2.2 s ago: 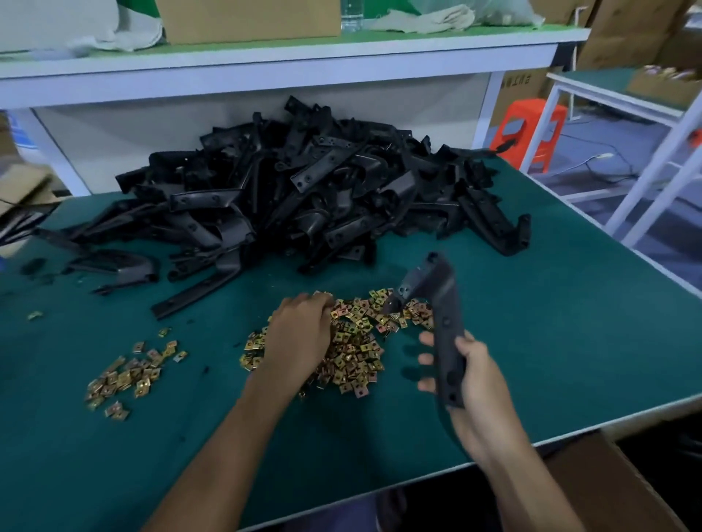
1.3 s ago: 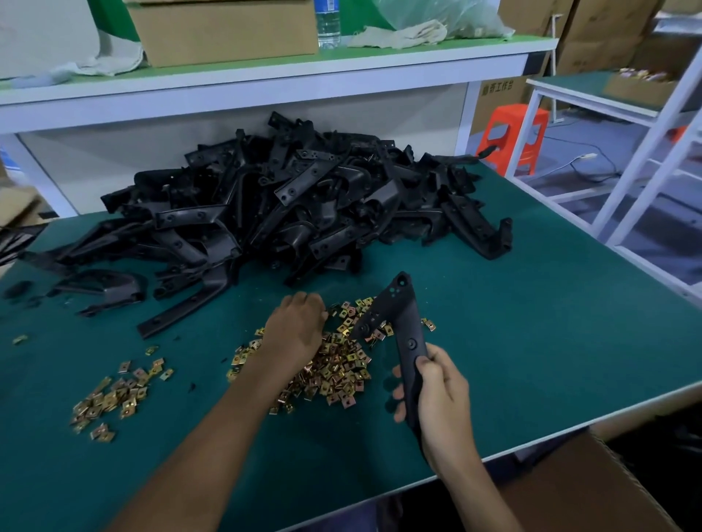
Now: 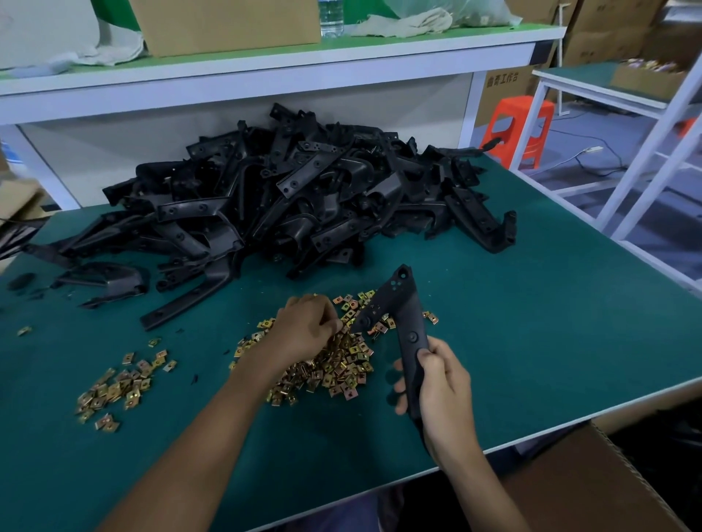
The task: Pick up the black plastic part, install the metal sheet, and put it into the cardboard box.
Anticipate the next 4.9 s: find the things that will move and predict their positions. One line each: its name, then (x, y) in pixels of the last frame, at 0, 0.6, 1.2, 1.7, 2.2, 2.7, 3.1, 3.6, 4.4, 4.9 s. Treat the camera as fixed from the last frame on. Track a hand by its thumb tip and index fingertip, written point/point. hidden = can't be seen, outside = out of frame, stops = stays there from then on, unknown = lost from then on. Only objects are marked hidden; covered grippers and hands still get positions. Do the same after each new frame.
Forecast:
black angled plastic part: (409, 325) (410, 326) (392, 338) (379, 342) (379, 343) (369, 347) (373, 344) (398, 325) (383, 336) (379, 339)
small brass metal clip: hidden (337, 300) (338, 319) (330, 334) (333, 338) (342, 331) (349, 325) (358, 318) (339, 335) (338, 341)
small brass metal clip: hidden hidden hidden hidden hidden hidden hidden hidden (340, 295) (361, 306)
left hand: (338, 322)/(336, 325) (334, 302)/(337, 300) (333, 320)/(341, 307) (328, 334)/(330, 311) (327, 340)/(330, 318) (330, 354)/(334, 332) (338, 351)/(338, 336) (299, 293)/(305, 292) (339, 280)/(344, 301) (353, 290)/(347, 317)
right hand: (421, 355)/(399, 351) (421, 355)/(400, 351) (409, 359)/(387, 355) (397, 352)/(381, 357) (395, 353)/(381, 363) (385, 363)/(376, 370) (388, 357)/(380, 364) (408, 344)/(397, 359) (396, 347)/(383, 360) (391, 351)/(382, 368)

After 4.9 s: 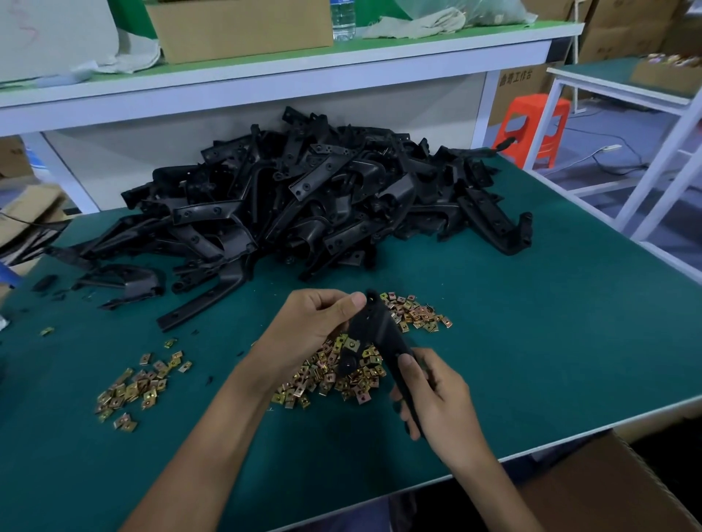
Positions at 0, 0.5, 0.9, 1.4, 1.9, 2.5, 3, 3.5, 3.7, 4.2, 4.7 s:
black angled plastic part: (392, 342) (391, 345) (436, 393) hidden hidden hidden hidden hidden hidden hidden hidden
black angled plastic part: hidden hidden hidden hidden hidden (420, 276) (426, 312) (418, 318) (410, 323) (403, 327) (399, 327)
small brass metal clip: (374, 309) (396, 321) (414, 331) hidden hidden hidden hidden hidden hidden hidden hidden
small brass metal clip: hidden hidden hidden hidden hidden hidden hidden (353, 297) (361, 304) (356, 313) hidden
left hand: (367, 293)/(360, 320) (380, 312)/(366, 331) (412, 340)/(406, 310) (427, 361)/(433, 338) (331, 369)/(344, 347) (333, 320)/(339, 319) (360, 316)/(361, 313) (345, 295)/(349, 288) (351, 303)/(358, 302) (348, 312)/(352, 311) (350, 318)/(354, 318)
right hand: (404, 355)/(395, 372) (400, 358)/(395, 372) (422, 445)/(417, 432) (657, 423)/(633, 405) (380, 220)/(390, 238) (431, 339)/(424, 316) (430, 358)/(425, 348) (423, 356)/(418, 356) (416, 352)/(413, 353) (408, 353)/(410, 358) (407, 356)/(406, 358)

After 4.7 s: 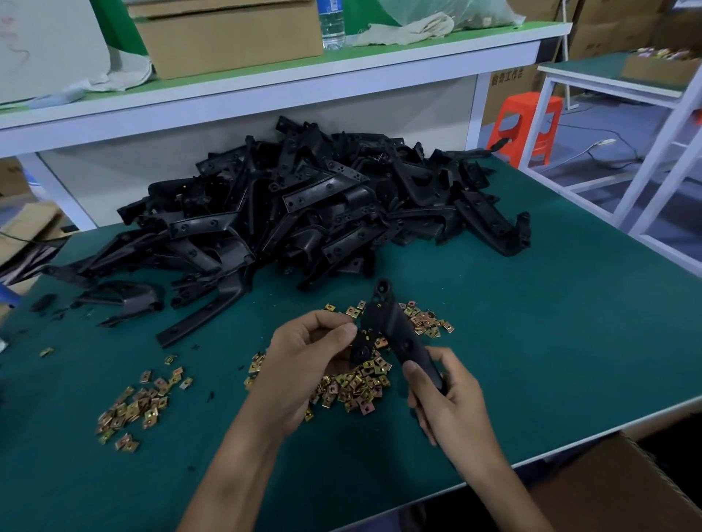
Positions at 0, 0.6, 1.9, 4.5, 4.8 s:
black angled plastic part: (494, 227) (494, 227) (494, 227) (488, 233) (448, 415)
left hand: (350, 329)/(354, 329) (355, 338)/(352, 328) (347, 307)/(349, 299) (321, 375)/(331, 363) (447, 467)/(440, 440)
right hand: (409, 364)/(409, 367) (400, 368)/(405, 370) (405, 366)/(406, 367) (518, 233)/(521, 216) (459, 391)/(443, 351)

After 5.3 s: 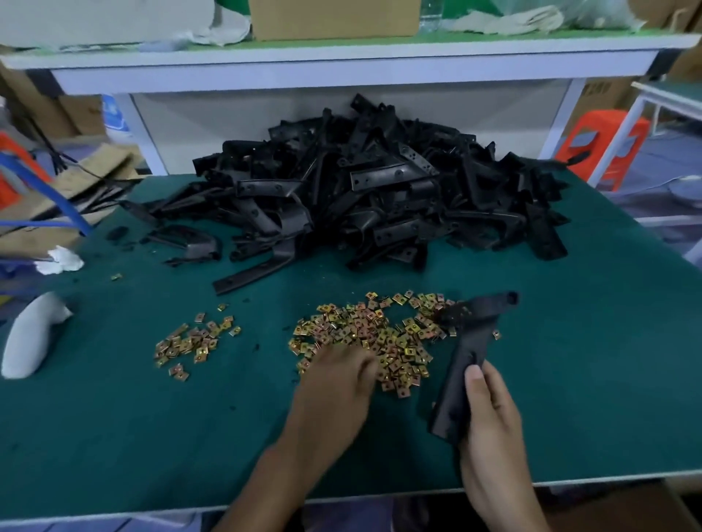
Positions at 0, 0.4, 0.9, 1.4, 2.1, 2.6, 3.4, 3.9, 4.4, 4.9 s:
black angled plastic part: (469, 353) (433, 347) (426, 352) (423, 355) (412, 360) (414, 356) (418, 354) (407, 363) (404, 363) (402, 365)
small brass metal clip: hidden hidden hidden (367, 331) hidden hidden (372, 344) (361, 354) (363, 355) (357, 362)
left hand: (377, 360)/(378, 374) (344, 315)/(346, 312) (351, 304)/(359, 306) (359, 324)/(369, 316) (358, 339)/(362, 339) (369, 339)/(375, 341) (357, 300)/(358, 294) (364, 318)/(368, 315) (364, 322)/(370, 319) (365, 309)/(369, 328)
right hand: (465, 368)/(452, 353) (441, 364)/(429, 348) (438, 367)/(426, 346) (434, 366)/(419, 350) (421, 377)/(409, 365) (416, 375)/(412, 376) (423, 370)/(418, 373) (414, 375)/(408, 377) (414, 374)/(405, 381) (411, 375)/(402, 377)

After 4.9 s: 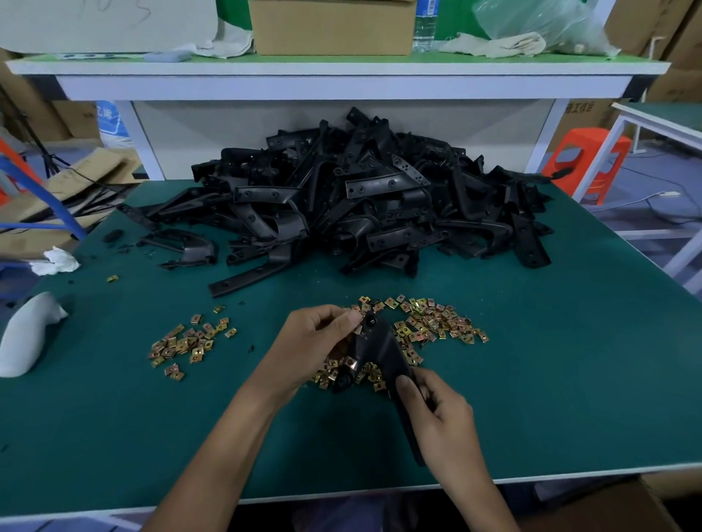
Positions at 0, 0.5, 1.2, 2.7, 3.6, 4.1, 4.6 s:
black angled plastic part: hidden hidden hidden hidden (445, 202) (459, 187) (389, 345)
small brass metal clip: (359, 313) (358, 310) (375, 322) hidden hidden hidden hidden
left hand: (358, 312)/(362, 330) (361, 311)/(360, 328) (388, 332)/(374, 316) (347, 383)/(359, 376) (352, 346)/(351, 336) (345, 337)/(342, 338) (323, 330)/(333, 322)
right hand: (401, 377)/(393, 378) (397, 378)/(390, 387) (408, 375)/(404, 377) (374, 249)/(379, 255) (466, 202)/(459, 197) (486, 216)/(483, 212) (442, 348)/(433, 354)

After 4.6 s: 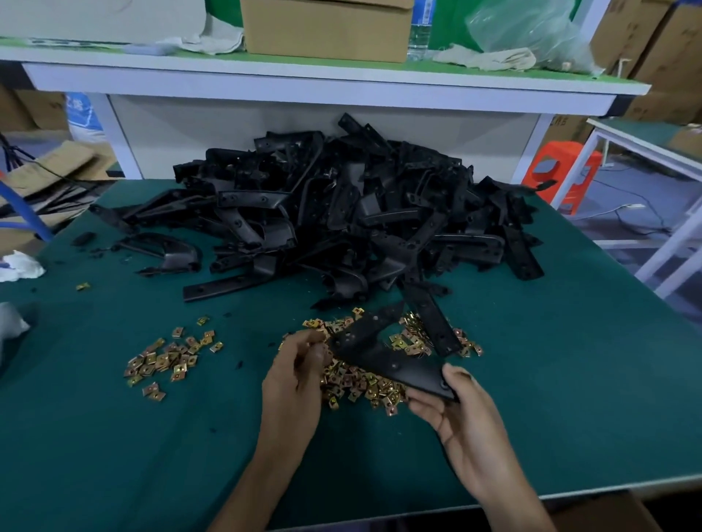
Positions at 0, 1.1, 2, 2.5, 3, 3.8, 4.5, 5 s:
black angled plastic part: (386, 362) (375, 405) (369, 408) (373, 407) (372, 412) (371, 412) (372, 386) (373, 385)
left hand: (317, 347)/(328, 339) (309, 390)/(322, 374) (312, 390)/(323, 376) (305, 390)/(320, 371) (312, 399)/(322, 385) (311, 410)/(325, 392) (334, 377)/(333, 340) (335, 376)/(325, 367)
right hand: (441, 366)/(431, 371) (421, 377)/(422, 396) (414, 378)/(417, 393) (419, 375)/(420, 390) (416, 378)/(419, 394) (414, 376)/(420, 396) (421, 371)/(419, 384) (423, 369)/(420, 382)

